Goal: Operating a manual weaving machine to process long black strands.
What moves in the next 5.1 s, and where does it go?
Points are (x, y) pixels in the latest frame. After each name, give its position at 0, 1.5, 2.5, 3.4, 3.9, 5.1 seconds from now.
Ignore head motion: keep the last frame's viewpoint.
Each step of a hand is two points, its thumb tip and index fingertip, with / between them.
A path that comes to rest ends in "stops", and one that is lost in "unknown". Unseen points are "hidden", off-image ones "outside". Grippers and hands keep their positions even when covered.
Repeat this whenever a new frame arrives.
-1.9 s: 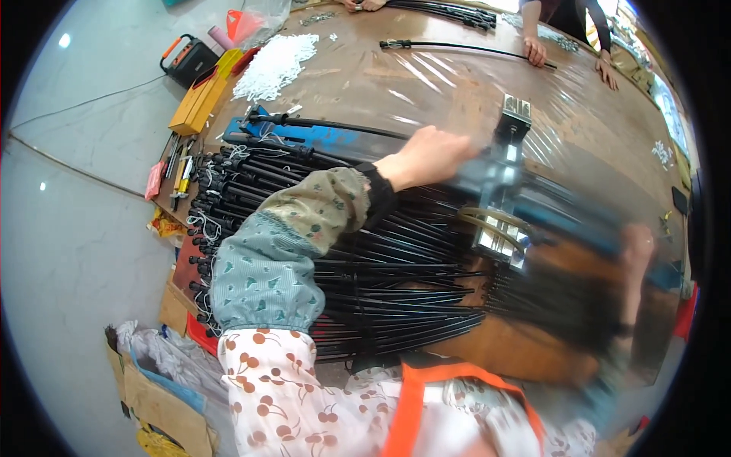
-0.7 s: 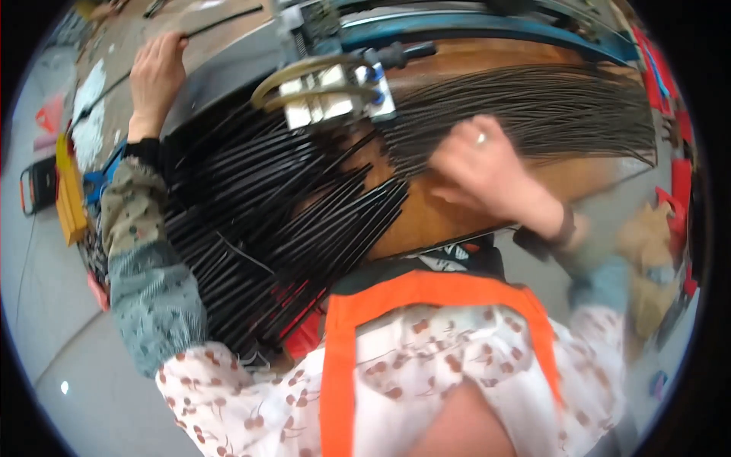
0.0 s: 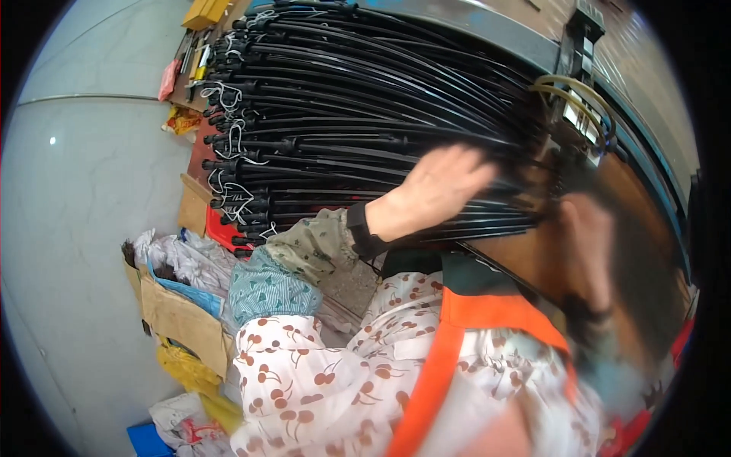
black rod with end fitting: (383, 189) (554, 151) (646, 121) hidden outside outside
long thin coil spring: hidden (620, 230) (673, 277) (641, 67) hidden hidden
left hand: (476, 184)/(477, 178) (544, 153)/(545, 146) (638, 144)/(650, 152) outside outside (536, 36)/(522, 30)
right hand: (563, 208)/(562, 203) (584, 211)/(600, 183) (670, 249)/(680, 246) (651, 173)/(656, 167) (566, 30)/(562, 24) (678, 197)/(679, 196)

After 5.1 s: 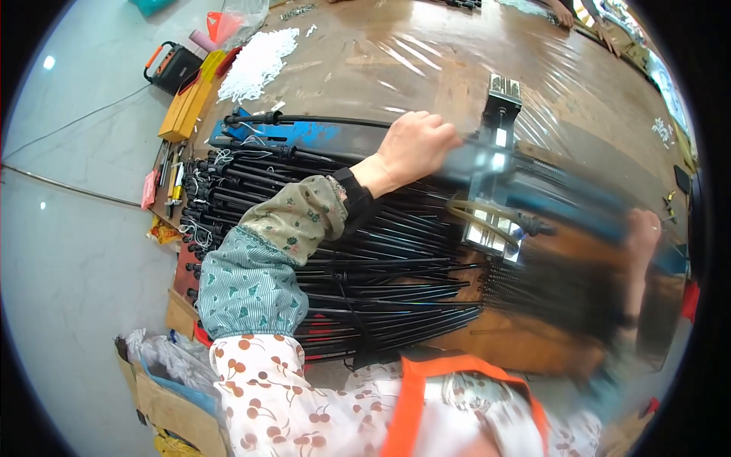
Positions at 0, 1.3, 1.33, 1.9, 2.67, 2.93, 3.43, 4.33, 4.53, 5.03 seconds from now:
black rod with end fitting: (371, 123) (332, 68) (335, 74) (362, 63) (398, 49) stops
black rod with end fitting: hidden hidden hidden (340, 314) (508, 193) (534, 180) (538, 176) (338, 81) (310, 67) (258, 135)
long thin coil spring: hidden hidden hidden hidden (607, 264) (622, 257) (619, 272) (567, 129) (553, 102) (508, 37)
left hand: (458, 144)/(444, 142) (390, 97)/(393, 94) (393, 106)/(392, 103) (417, 300)/(413, 297) (525, 212)/(553, 205) (548, 197)/(570, 192) (543, 188)/(564, 185) (358, 88)/(363, 74) (329, 60)/(326, 44) (271, 126)/(268, 111)
right hand: (634, 217)/(635, 216) (488, 342)/(483, 329) (489, 340)/(482, 327) (496, 291)/(490, 284) (590, 271)/(619, 247) (629, 253)/(636, 249) (587, 266)/(617, 236) (596, 224)/(603, 209) (556, 177)/(555, 168) (473, 137)/(476, 130)

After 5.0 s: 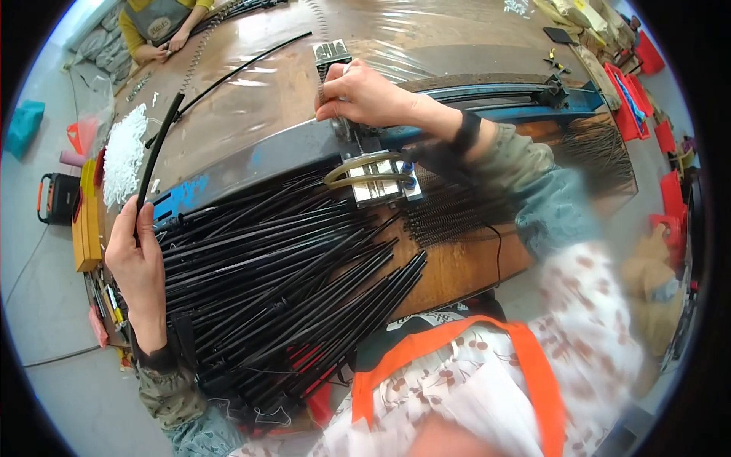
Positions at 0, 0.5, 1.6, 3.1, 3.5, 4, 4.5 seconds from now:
black rod with end fitting: (138, 223) (145, 206) (231, 153) (249, 139) (271, 107) (302, 67) (336, 32)
black rod with end fitting: hidden hidden hidden hidden (317, 327) (321, 348) (358, 279)
long thin coil spring: (311, 6) (198, 69) hidden hidden hidden hidden hidden
left hand: (144, 209)/(136, 197) (151, 194)/(143, 184) (320, 123)/(308, 128) (250, 143)/(245, 130) (349, 302)/(343, 302) (378, 293)/(379, 283) (398, 260)/(395, 257)
right hand: (321, 112)/(321, 105) (317, 128)/(317, 126) (524, 89)/(524, 86) (452, 248)/(448, 242) (449, 231)/(444, 225) (425, 256)/(413, 245) (440, 243)/(433, 229)

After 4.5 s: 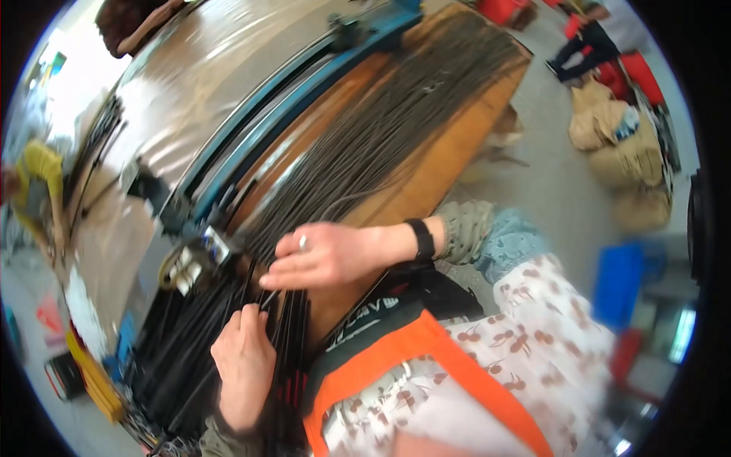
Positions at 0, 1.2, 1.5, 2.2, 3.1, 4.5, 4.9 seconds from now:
black rod with end fitting: (234, 348) (134, 274) (126, 313) (172, 316) hidden (125, 277) (131, 287)
long thin coil spring: (348, 200) (294, 133) (236, 174) (273, 202) (172, 166) (261, 100) hidden
left hand: (263, 314)/(259, 313) (146, 268)/(144, 229) (136, 301)/(128, 269) (180, 313)/(173, 296) unknown
right hand: (295, 276)/(268, 276) (279, 152)/(270, 133) (260, 179)/(242, 165) (244, 232)/(242, 220) (250, 151)/(247, 139) (321, 43)/(322, 41) (324, 48)/(324, 44)

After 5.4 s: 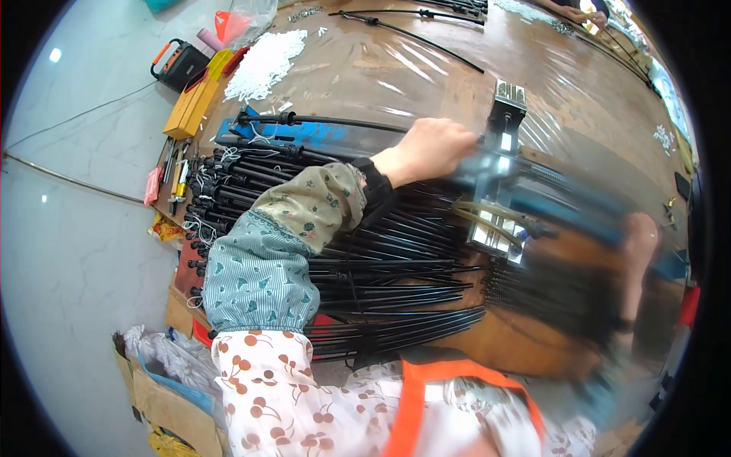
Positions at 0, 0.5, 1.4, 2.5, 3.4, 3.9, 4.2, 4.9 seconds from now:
black rod with end fitting: (383, 127) (399, 130) (382, 75) hidden (435, 57) stops
black rod with end fitting: hidden hidden hidden (375, 318) (552, 185) (541, 194) (524, 170) (469, 166)
long thin coil spring: hidden hidden hidden hidden (645, 299) (621, 284) (614, 269) (604, 258)
left hand: (470, 155)/(460, 149) (468, 146)/(460, 144) (428, 96)/(436, 92) (443, 323)/(450, 317) (555, 198)/(576, 193) (545, 199)/(572, 196) (520, 174)/(554, 170) (472, 179)/(511, 172)
right hand: (634, 221)/(636, 218) (593, 247)/(595, 235) (509, 311)/(515, 299) (509, 319)/(504, 297) (631, 264)/(638, 258) (612, 266)/(630, 249) (604, 265)/(609, 256) (571, 244)/(596, 217)

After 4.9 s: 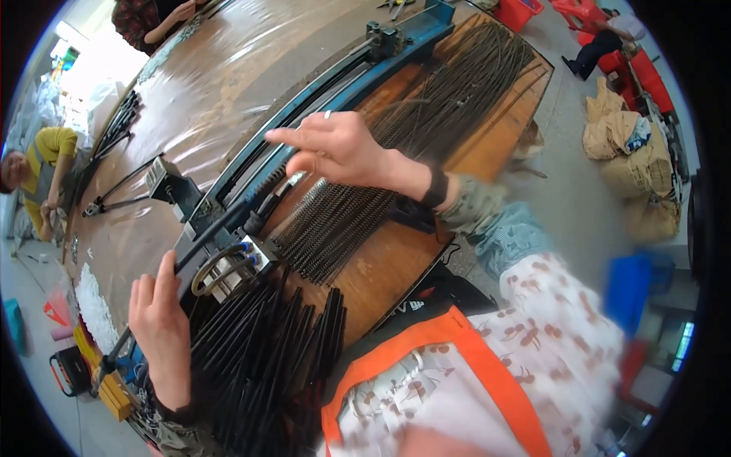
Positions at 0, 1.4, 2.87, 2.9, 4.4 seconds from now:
black rod with end fitting: (160, 286) (130, 371) (163, 274) (162, 274) hidden
long thin coil spring: (314, 149) (221, 160) hidden hidden hidden
left hand: (178, 279)/(177, 246) (133, 338)/(126, 330) (179, 246)/(176, 254) (179, 246)/(176, 254) (292, 309)/(287, 312)
right hand: (277, 192)/(251, 156) (280, 100)/(276, 104) (304, 183)/(285, 175) (301, 188)/(281, 181) (314, 267)/(311, 261)

